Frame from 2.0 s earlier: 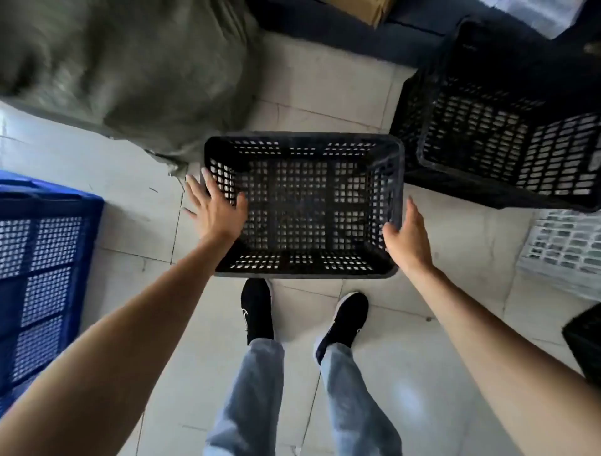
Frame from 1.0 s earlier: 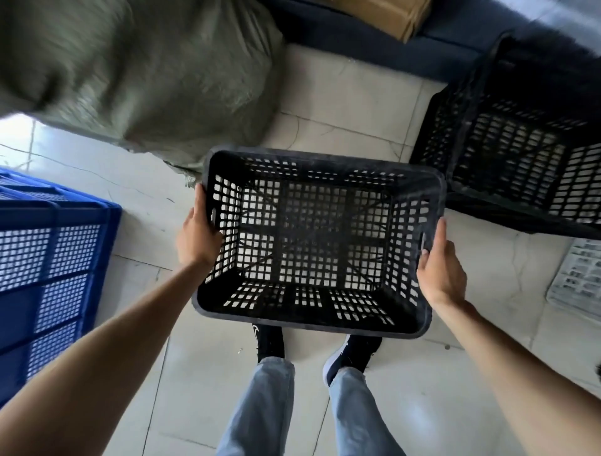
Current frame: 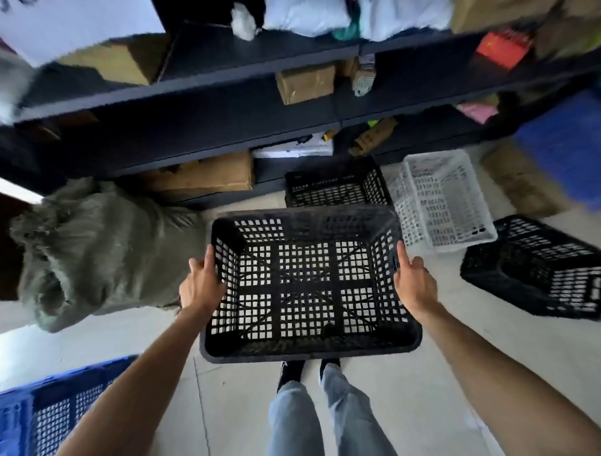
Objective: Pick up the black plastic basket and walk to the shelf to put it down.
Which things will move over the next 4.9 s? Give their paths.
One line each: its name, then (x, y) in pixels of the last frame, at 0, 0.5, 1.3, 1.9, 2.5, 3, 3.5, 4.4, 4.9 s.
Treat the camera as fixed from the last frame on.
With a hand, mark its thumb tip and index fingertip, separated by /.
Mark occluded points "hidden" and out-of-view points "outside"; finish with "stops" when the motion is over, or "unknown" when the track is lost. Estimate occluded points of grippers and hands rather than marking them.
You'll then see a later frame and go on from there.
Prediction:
black plastic basket: (308, 284) (424, 334) outside outside outside outside outside outside outside
left hand: (219, 283)/(209, 246) (338, 255)/(355, 218) outside outside outside outside outside outside outside
right hand: (397, 274)/(403, 243) (537, 404)/(572, 380) outside outside outside outside outside outside outside

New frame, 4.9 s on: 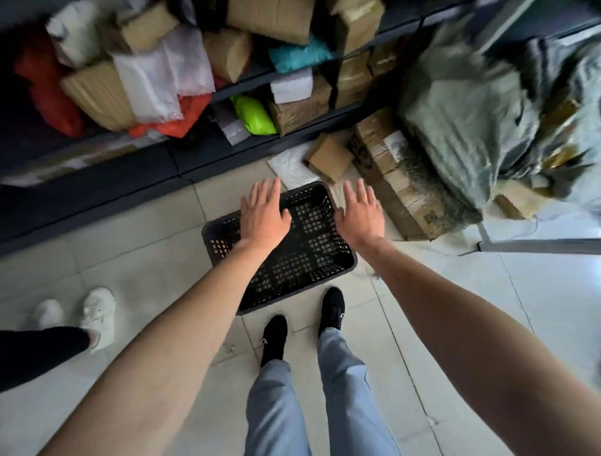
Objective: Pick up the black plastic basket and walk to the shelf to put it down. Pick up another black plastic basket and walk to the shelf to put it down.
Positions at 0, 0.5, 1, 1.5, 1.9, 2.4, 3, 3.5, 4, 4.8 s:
left hand: (286, 207)/(274, 175) (543, 377)/(571, 314) outside outside outside outside outside outside outside outside
right hand: (340, 210)/(349, 180) outside outside outside outside outside outside outside outside outside

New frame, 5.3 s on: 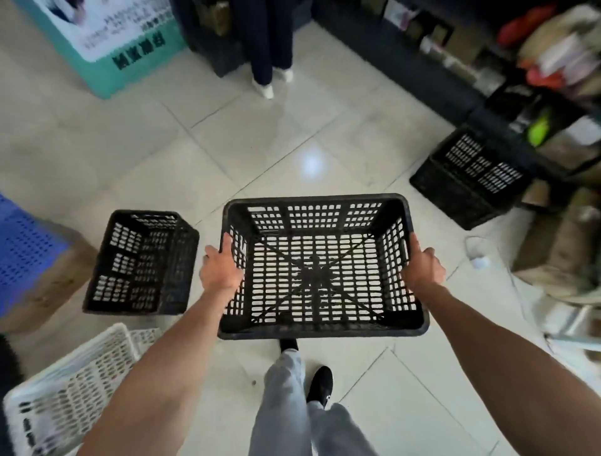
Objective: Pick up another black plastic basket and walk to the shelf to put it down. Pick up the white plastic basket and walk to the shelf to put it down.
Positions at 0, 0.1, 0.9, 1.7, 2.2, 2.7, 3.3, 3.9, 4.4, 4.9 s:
black plastic basket: (319, 268) (347, 250) (485, 174) (518, 145) (513, 147) stops
left hand: (237, 272)/(224, 236) (270, 239)/(261, 204) (452, 111)/(458, 89) (499, 99)/(504, 83) (490, 106)/(497, 88) (487, 104)/(494, 89) (501, 100)/(504, 88) (435, 94)/(423, 79) (322, 248)/(295, 249) (242, 375)/(213, 396)
right hand: (406, 266)/(415, 231) (440, 252)/(449, 221) (582, 201)/(600, 182) (594, 162)/outside (587, 162)/(597, 154) (580, 167)/(595, 158) (579, 145)/(591, 137) (493, 87)/(491, 73) (362, 186)/(346, 175) (243, 278)/(223, 272)

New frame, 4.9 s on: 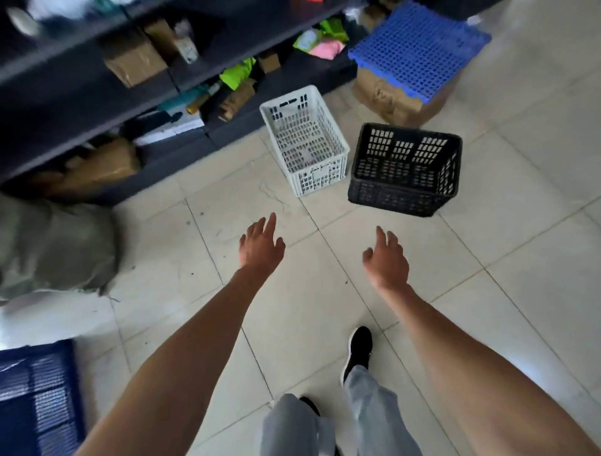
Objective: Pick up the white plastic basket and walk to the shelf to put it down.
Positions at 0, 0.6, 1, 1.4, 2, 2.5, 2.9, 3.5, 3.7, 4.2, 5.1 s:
white plastic basket: (304, 141) (304, 141) (304, 141) (304, 141) (306, 149) (302, 147) (304, 150) (367, 223) (400, 278) outside outside
left hand: (279, 239)/(270, 213) (222, 138)/(212, 122) (246, 80)/(244, 67) (277, 71)/(281, 63) (285, 96)/(295, 89) (284, 96)/(295, 88) (293, 88)/(310, 81) (398, 131)/(428, 133) (458, 187)/(493, 194) outside outside
right hand: (371, 251)/(380, 231) (294, 146)/(300, 130) (300, 109)/(310, 98) (313, 109)/(326, 103) (309, 159)/(327, 157) (311, 164)/(331, 160) (314, 178)/(336, 179) (342, 283)/(375, 307) (358, 357)/(392, 400) outside unknown

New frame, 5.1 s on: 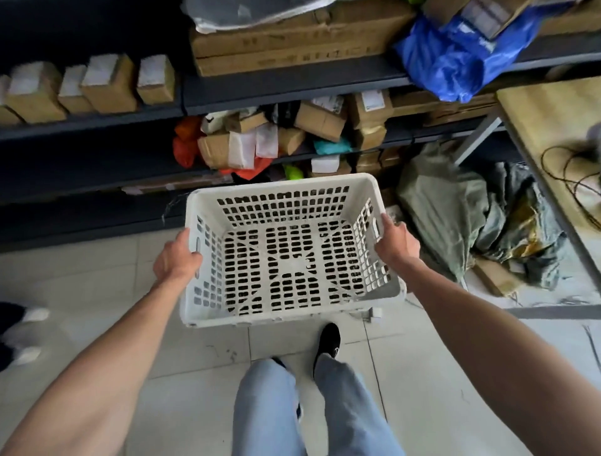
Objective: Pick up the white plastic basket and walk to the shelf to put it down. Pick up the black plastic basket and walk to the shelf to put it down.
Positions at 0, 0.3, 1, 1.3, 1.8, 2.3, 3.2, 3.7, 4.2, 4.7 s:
white plastic basket: (291, 252) (295, 243) (289, 247) (286, 250) (311, 202) stops
left hand: (192, 257)/(190, 233) (208, 240)/(200, 218) (203, 242)/(195, 220) (204, 243)/(195, 221) (312, 188)/(311, 166) (564, 364)/(576, 346) outside outside outside outside
right hand: (384, 244)/(384, 213) (380, 219)/(378, 190) (375, 225)/(375, 196) (377, 228)/(374, 199) (429, 205)/(434, 189) outside outside outside outside outside

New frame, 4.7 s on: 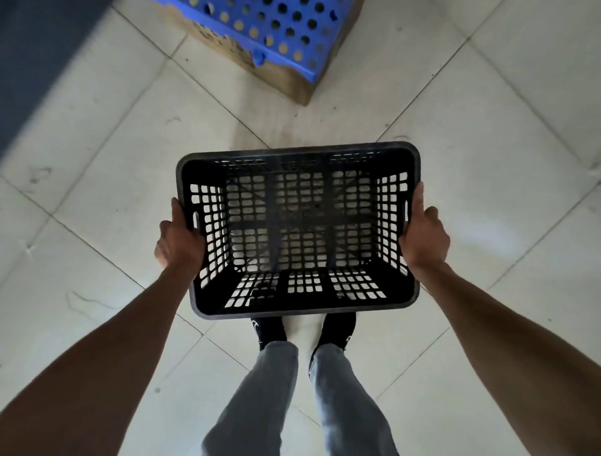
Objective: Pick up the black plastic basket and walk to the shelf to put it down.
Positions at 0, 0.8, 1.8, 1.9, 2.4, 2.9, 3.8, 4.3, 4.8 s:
black plastic basket: (300, 230) outside outside hidden hidden hidden hidden hidden hidden
right hand: (409, 228)/(424, 186) outside unknown

